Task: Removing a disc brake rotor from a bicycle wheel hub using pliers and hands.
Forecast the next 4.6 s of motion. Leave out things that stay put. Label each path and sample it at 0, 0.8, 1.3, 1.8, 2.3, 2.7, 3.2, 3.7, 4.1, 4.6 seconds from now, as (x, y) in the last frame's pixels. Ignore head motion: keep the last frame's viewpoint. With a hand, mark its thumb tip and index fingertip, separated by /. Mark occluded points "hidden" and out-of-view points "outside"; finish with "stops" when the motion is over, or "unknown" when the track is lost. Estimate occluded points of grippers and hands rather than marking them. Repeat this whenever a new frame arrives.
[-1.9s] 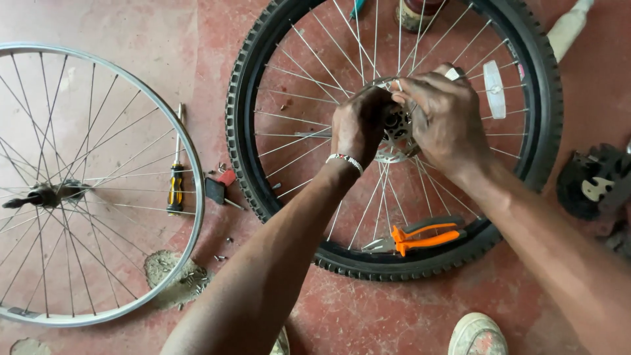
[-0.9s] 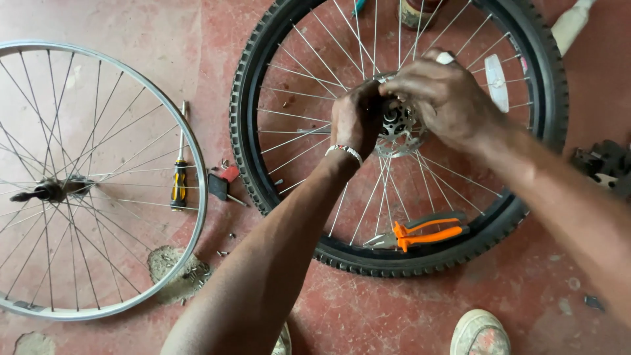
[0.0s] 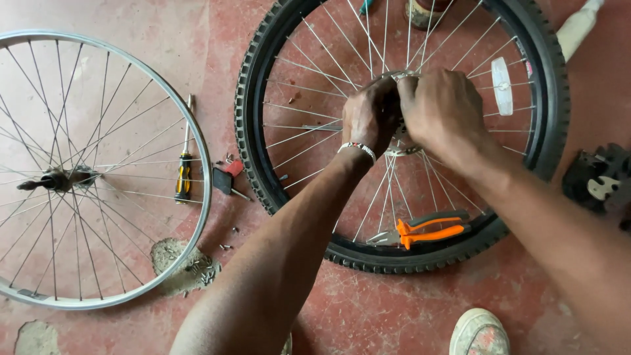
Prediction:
silver L-shaped hex key: hidden (407, 80) (398, 76) (391, 78) (397, 81) (396, 77) (408, 79) (393, 81) (406, 83) (406, 91)
right hand: (410, 83)/(416, 111) (416, 90)/(408, 80) (395, 70)/(399, 81) (395, 84)/(396, 87) (403, 88)/(399, 94) (400, 86)/(405, 78) (414, 73)/(408, 70) (417, 87)/(396, 82) (408, 91)/(397, 64) (404, 73)/(405, 67)

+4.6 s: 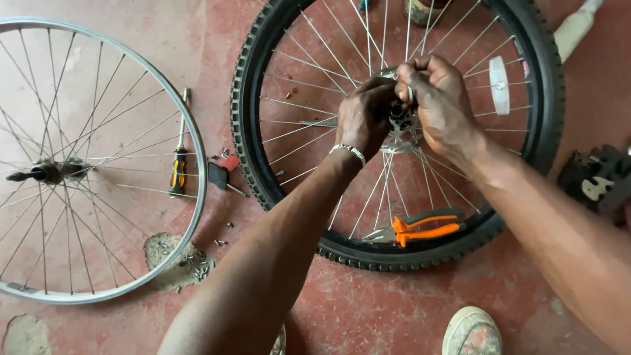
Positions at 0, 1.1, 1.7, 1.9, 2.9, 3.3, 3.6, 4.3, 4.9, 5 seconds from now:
silver L-shaped hex key: (407, 91) (405, 91) (417, 88) (410, 85) (414, 80) (430, 70) (408, 90) (408, 94) (404, 92) (402, 93)
left hand: (391, 105)/(401, 92) (397, 103)/(411, 71) (404, 98)/(403, 85) (406, 101)/(412, 76) (391, 101)/(403, 92) (386, 94)/(386, 90) (263, 158)/(261, 151) (225, 190)/(222, 187) (381, 102)/(394, 96) (382, 100)/(392, 97)
right hand: (406, 73)/(407, 67) (416, 95)/(411, 83) (409, 96)/(416, 82) (409, 95)/(413, 79) (412, 96)/(408, 86) (440, 69)/(435, 62) (417, 87)/(421, 80) (415, 90)/(415, 83) (399, 92)/(393, 90) (399, 93)/(392, 91)

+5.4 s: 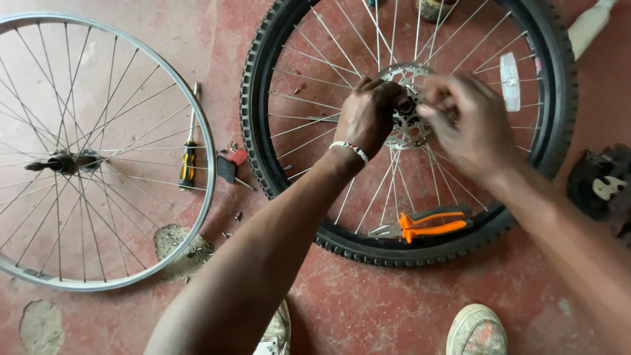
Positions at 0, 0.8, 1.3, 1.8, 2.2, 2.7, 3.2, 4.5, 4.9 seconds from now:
orange-handled pliers: (419, 225) (442, 185) (437, 124) (441, 122) (461, 96) (453, 101) (444, 98) (445, 84) (459, 90)
left hand: (404, 95)/(407, 97) (396, 97)/(398, 96) (390, 107)/(397, 94) (391, 105)/(396, 98) (394, 103)/(398, 83) (391, 102)/(400, 81) (389, 106)/(396, 101) (392, 103)/(396, 97) (403, 126)/(363, 94)
right hand: (424, 112)/(427, 91) (453, 209)/(442, 202) (448, 145)/(412, 134) (456, 121)/(427, 133) (473, 91)/(445, 112) (472, 98)/(442, 114) (466, 93)/(436, 109) (579, 58)/(546, 92) (587, 81)/(559, 99)

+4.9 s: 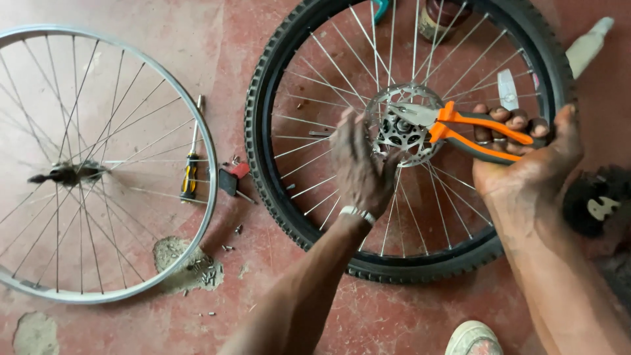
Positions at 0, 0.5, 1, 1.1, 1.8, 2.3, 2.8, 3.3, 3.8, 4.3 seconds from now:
orange-handled pliers: (454, 125) (453, 117) (430, 66) (444, 76) (473, 113) (444, 187) (459, 160) (443, 168) (414, 168) (407, 161)
silver L-shaped hex key: hidden hidden hidden hidden (401, 110) (428, 120) (408, 109) stops
left hand: (399, 152)/(360, 120) (392, 171)/(356, 134) (388, 173)/(354, 135) (386, 173)/(358, 139) (399, 128)/(410, 99) (431, 126)/(455, 114) (419, 114)/(430, 104) (405, 119)/(424, 105) (396, 130)/(404, 119) (398, 134)/(408, 116)
right hand: (571, 116)/(546, 133) (546, 65)/(548, 91) (474, 33)/(474, 39) (497, 10)/(498, 30) (576, 63)/(546, 86) (458, 189)/(431, 203) (458, 169)/(433, 156) (443, 175)/(419, 163) (411, 181)/(387, 163) (403, 168)/(384, 160)

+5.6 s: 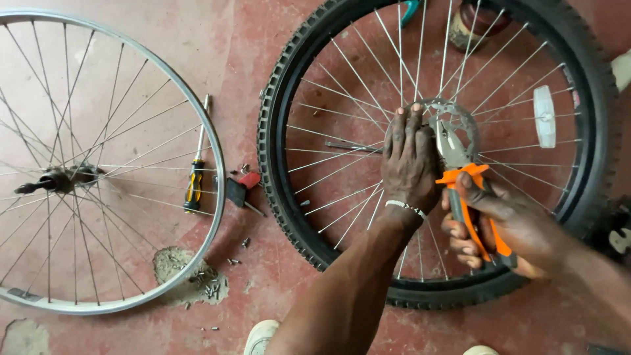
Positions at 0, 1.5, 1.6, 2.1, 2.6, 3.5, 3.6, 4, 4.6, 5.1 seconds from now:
orange-handled pliers: (466, 187) (475, 257) stops
silver L-shaped hex key: (440, 126) hidden hidden (458, 133) (445, 115) hidden hidden hidden (443, 124) (441, 125)
left hand: (434, 150)/(428, 131) (427, 149)/(434, 133) (424, 149)/(433, 134) (424, 156)/(431, 126) (416, 145)/(427, 111) (432, 151)/(429, 134) (427, 149)/(427, 132) (428, 145)/(432, 126) (419, 146)/(432, 117) (420, 144)/(430, 114)
right hand: (464, 177)/(448, 204) (486, 239)/(500, 240) (488, 204)/(488, 185) (474, 136)/(450, 126) (457, 107)/(452, 131) (443, 141)/(420, 128) (444, 138)/(420, 133) (477, 146)/(438, 140) (440, 132)/(456, 126) (460, 129)/(449, 126)

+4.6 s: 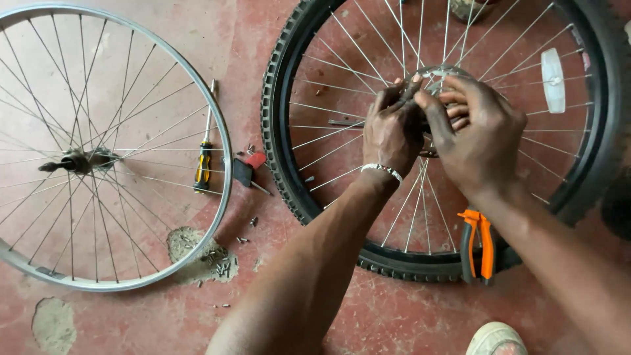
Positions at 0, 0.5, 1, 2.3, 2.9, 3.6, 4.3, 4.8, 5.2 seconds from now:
silver L-shaped hex key: (430, 87) (427, 88) hidden (433, 82) (433, 83) (438, 72) (414, 201) stops
left hand: (413, 116)/(423, 84) (414, 114)/(422, 81) (418, 114)/(425, 79) (428, 103)/(426, 89) (417, 106)/(424, 99) (410, 111)/(423, 91) (417, 108)/(421, 100) (428, 96)/(411, 93) (416, 108)/(415, 97)
right hand: (426, 95)/(442, 87) (445, 88)/(435, 88) (427, 69)/(423, 81) (452, 98)/(446, 86) (442, 62)/(432, 93) (426, 88)/(429, 68) (461, 145)/(467, 146) (413, 240)/(415, 235) (414, 234)/(407, 229)

